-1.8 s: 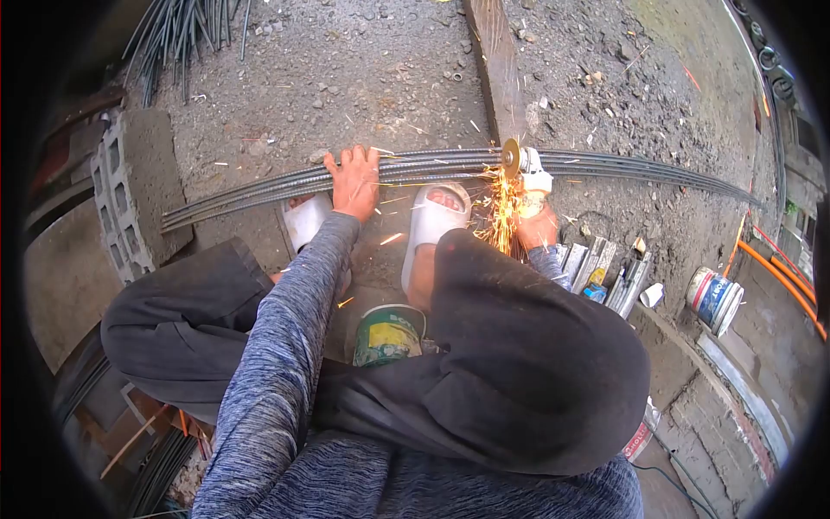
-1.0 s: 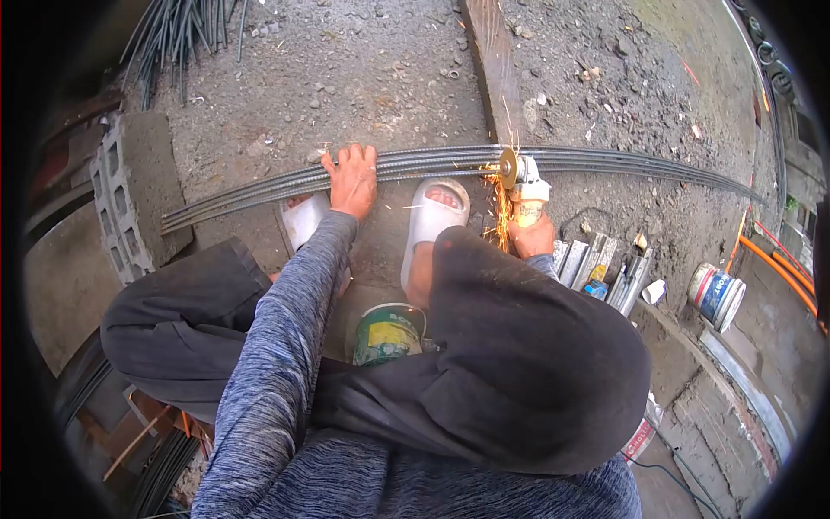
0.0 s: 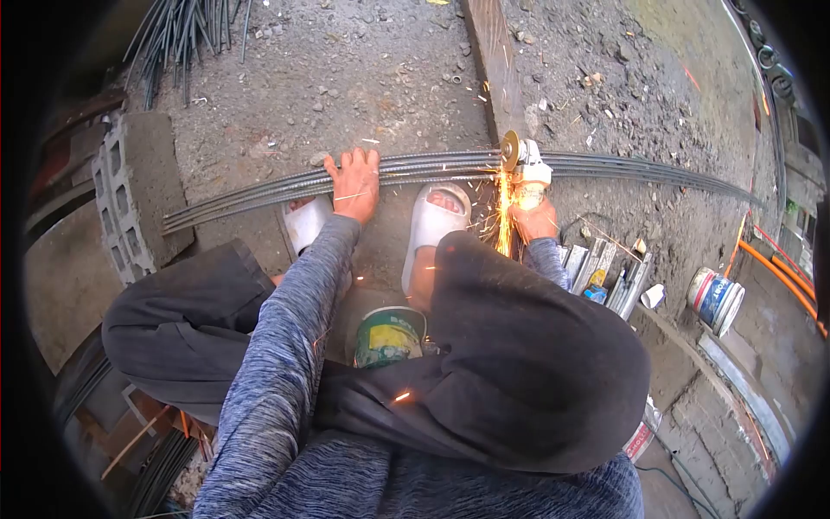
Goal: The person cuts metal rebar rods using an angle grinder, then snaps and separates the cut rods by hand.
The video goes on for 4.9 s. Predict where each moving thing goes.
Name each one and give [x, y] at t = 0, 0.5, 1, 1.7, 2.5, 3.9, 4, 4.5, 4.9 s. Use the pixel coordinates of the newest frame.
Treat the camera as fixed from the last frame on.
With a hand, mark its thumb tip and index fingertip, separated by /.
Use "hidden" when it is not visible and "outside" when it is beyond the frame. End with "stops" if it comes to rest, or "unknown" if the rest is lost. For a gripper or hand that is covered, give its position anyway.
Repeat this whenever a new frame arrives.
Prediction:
yellow angle grinder: [532, 179] [533, 184] [533, 186] [532, 182] [530, 199] [532, 185] [533, 179] [532, 194] [530, 202]
right hand: [511, 206]/[527, 202] [511, 211]/[528, 207] [513, 215]/[528, 211] [511, 209]/[529, 204] [514, 227]/[527, 220] [512, 212]/[529, 207] [513, 206]/[529, 204] [514, 222]/[528, 217] [513, 229]/[530, 223]

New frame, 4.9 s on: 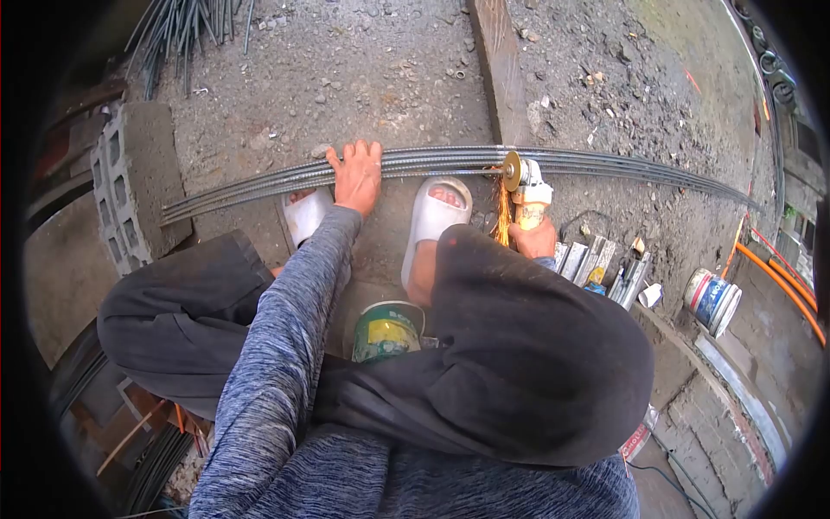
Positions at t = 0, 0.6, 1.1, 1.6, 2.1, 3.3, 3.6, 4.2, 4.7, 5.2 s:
yellow angle grinder: [532, 199] [534, 181] [533, 182] [534, 176] [532, 200] [590, 225] [596, 235] [586, 225] [581, 308] [542, 356]
bundle of long rebar rods: [453, 161] [453, 160] [453, 160] [452, 161] [455, 161] [557, 215] stops
left hand: [367, 162]/[372, 154] [369, 162]/[373, 154] [369, 161]/[373, 153] [368, 161]/[372, 153] [366, 164]/[372, 152] [499, 244]/[499, 243] [502, 247]/[500, 246] [484, 248]/[488, 240] [208, 101]/[217, 99] [149, 160]/[151, 154]
right hand: [514, 225]/[531, 219] [514, 209]/[529, 205] [514, 209]/[529, 205] [515, 203]/[529, 200] [515, 227]/[529, 222] [579, 215]/[575, 215] [586, 223]/[580, 224] [575, 213]/[571, 214] [567, 304]/[572, 302] [538, 354]/[534, 346]

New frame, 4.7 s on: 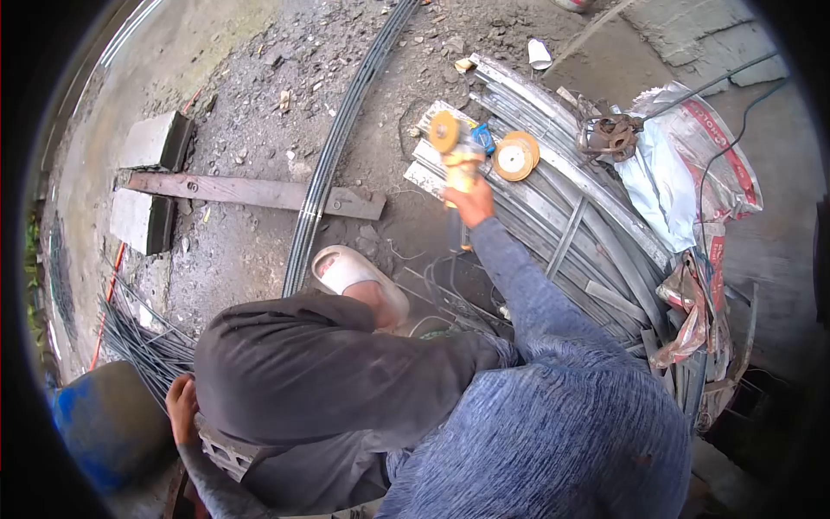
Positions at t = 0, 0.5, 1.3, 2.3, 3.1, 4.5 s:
yellow angle grinder: [460, 169] [527, 219] [529, 219] [526, 219] [527, 220] hidden
left hand: [190, 385]/[193, 381] [215, 428]/[216, 426] [217, 429]/[220, 429] [220, 432]/[222, 428] [219, 432]/[222, 430] [226, 442]/[229, 442]
right hand: [443, 189]/[454, 177] [517, 225]/[513, 223] [522, 220]/[515, 221] [512, 214]/[520, 219] [511, 217]/[521, 221] [242, 332]/[223, 313]

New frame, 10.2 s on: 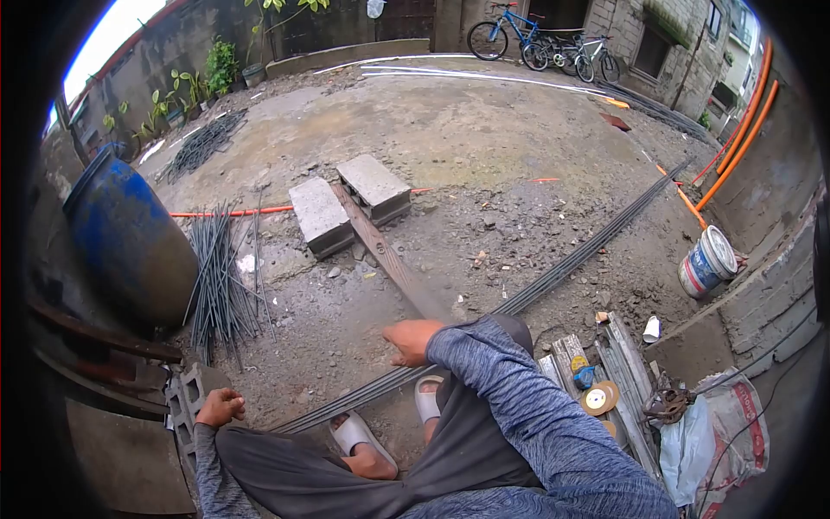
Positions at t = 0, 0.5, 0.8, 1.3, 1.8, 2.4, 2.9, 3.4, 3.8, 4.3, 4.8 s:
bundle of long rebar rods: [507, 308] [507, 308] [507, 308] [507, 308] [507, 308] [507, 308] [507, 308] [507, 308] [507, 308] [432, 358] [444, 361]
left hand: [240, 400]/[240, 402] [241, 400]/[241, 402] [241, 401]/[240, 402] [241, 400]/[241, 402] [240, 399]/[240, 401] [239, 399]/[241, 401] [240, 399]/[240, 401] [245, 392]/[245, 397] [258, 385]/[258, 382] [325, 405]/[320, 403] [332, 407]/[328, 408]

